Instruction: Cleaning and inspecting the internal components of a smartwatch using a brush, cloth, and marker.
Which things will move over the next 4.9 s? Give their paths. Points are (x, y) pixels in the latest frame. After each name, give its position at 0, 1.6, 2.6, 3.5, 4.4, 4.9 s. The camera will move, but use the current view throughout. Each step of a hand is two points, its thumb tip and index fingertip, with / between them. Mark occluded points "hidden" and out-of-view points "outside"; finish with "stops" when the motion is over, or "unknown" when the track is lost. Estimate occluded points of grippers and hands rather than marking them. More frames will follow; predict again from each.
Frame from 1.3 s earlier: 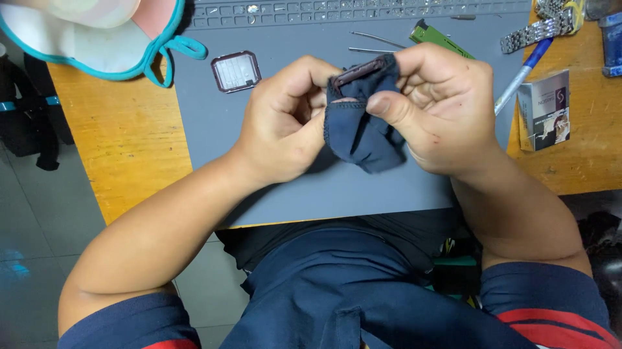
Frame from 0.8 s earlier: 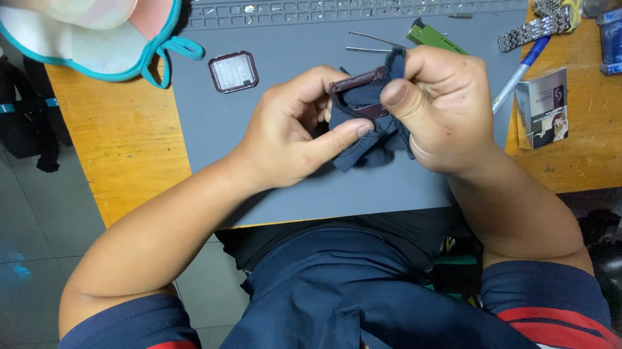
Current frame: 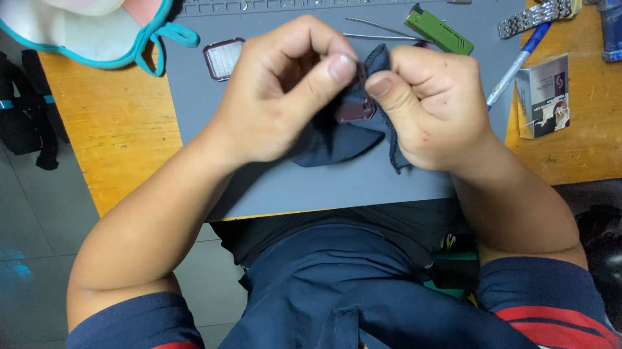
copper smartwatch body with exposed circuit board: hidden (324, 88) (319, 71) (317, 73) (309, 62) (314, 68)
silver and blue marker: (517, 64) hidden (425, 41) (358, 86) (353, 53) (430, 72)
left hand: (349, 64)/(348, 70) (334, 109)/(316, 48) (331, 103)/(313, 15) (325, 124)/(316, 87) (321, 80)/(296, 41) (306, 110)/(317, 39)
right hand: (368, 76)/(401, 109) (536, 100)/(527, 109) (458, 48)/(446, 59) (346, 89)/(339, 73) (334, 72)/(336, 52) (403, 89)/(393, 57)

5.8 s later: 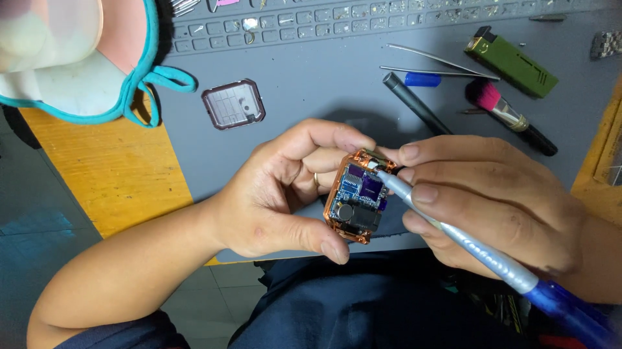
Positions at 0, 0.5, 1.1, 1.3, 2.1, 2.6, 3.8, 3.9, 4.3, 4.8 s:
silver and blue marker: (501, 264) (490, 261) (487, 264) (488, 262) stops

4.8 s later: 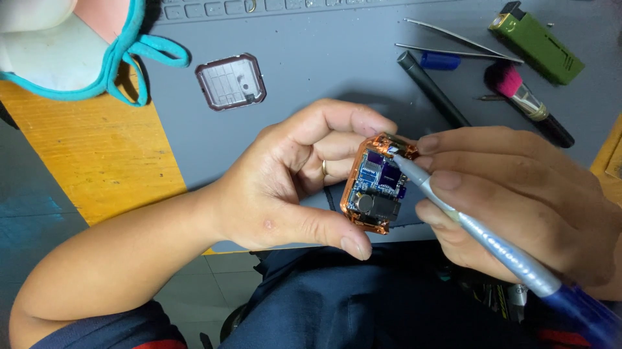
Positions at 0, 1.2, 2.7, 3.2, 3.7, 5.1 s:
copper smartwatch body with exposed circuit board: (378, 183) (368, 187) (353, 176) (354, 175) (355, 171) (354, 123)
silver and blue marker: (525, 266) (539, 235) (503, 254) (500, 257) (512, 240) (512, 182)
left hand: (358, 253)/(386, 133) (347, 245)/(389, 135) (324, 194)/(389, 157) (324, 204)/(388, 156) (323, 183)/(390, 150) (333, 127)/(386, 82)
right hand: (422, 210)/(441, 186) (467, 195)/(475, 184) (405, 213)/(419, 195) (402, 215)/(413, 196) (409, 212)/(417, 184) (404, 138)/(413, 127)

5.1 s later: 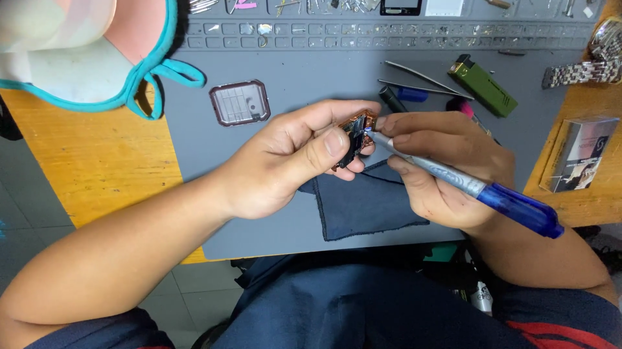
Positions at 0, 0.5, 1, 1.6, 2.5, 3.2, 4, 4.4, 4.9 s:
silver and blue marker: (466, 183) (466, 187) (464, 188) (471, 189) (475, 187) (475, 190) stops

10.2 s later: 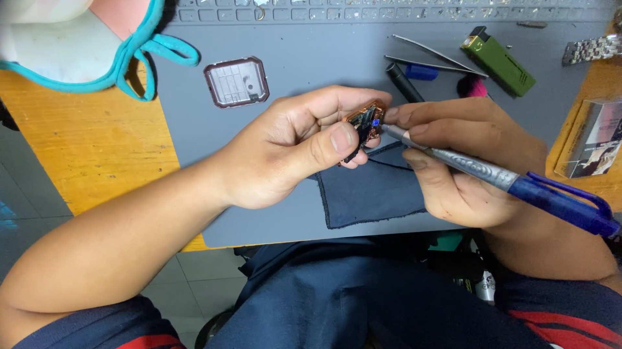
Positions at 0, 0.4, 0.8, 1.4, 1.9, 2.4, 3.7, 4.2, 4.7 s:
copper smartwatch body with exposed circuit board: (363, 129) (363, 129) (362, 130) (362, 130) (347, 128) (305, 103) (348, 176) stops
silver and blue marker: (499, 177) (500, 177) (490, 179) (497, 179) (581, 140) (469, 101) (580, 170) (560, 145) (546, 165)
small blue marker cap: (421, 72) (421, 72) (421, 72) (421, 72) (421, 72) (421, 74) (404, 138) stops
left hand: (348, 136)/(386, 102) (348, 136)/(388, 104) (346, 130)/(387, 102) (347, 134)/(387, 103) (315, 144)/(374, 82) (264, 124)/(338, 52) (321, 186)/(389, 151) (322, 183)/(389, 152) (324, 186)/(393, 141)
right hand: (400, 144)/(412, 134) (400, 142)/(412, 130) (391, 150)/(404, 134) (400, 149)/(410, 133) (559, 134)/(552, 86) (441, 87)/(440, 87) (538, 175)/(545, 110) (533, 162)/(471, 124) (468, 172)/(434, 134)

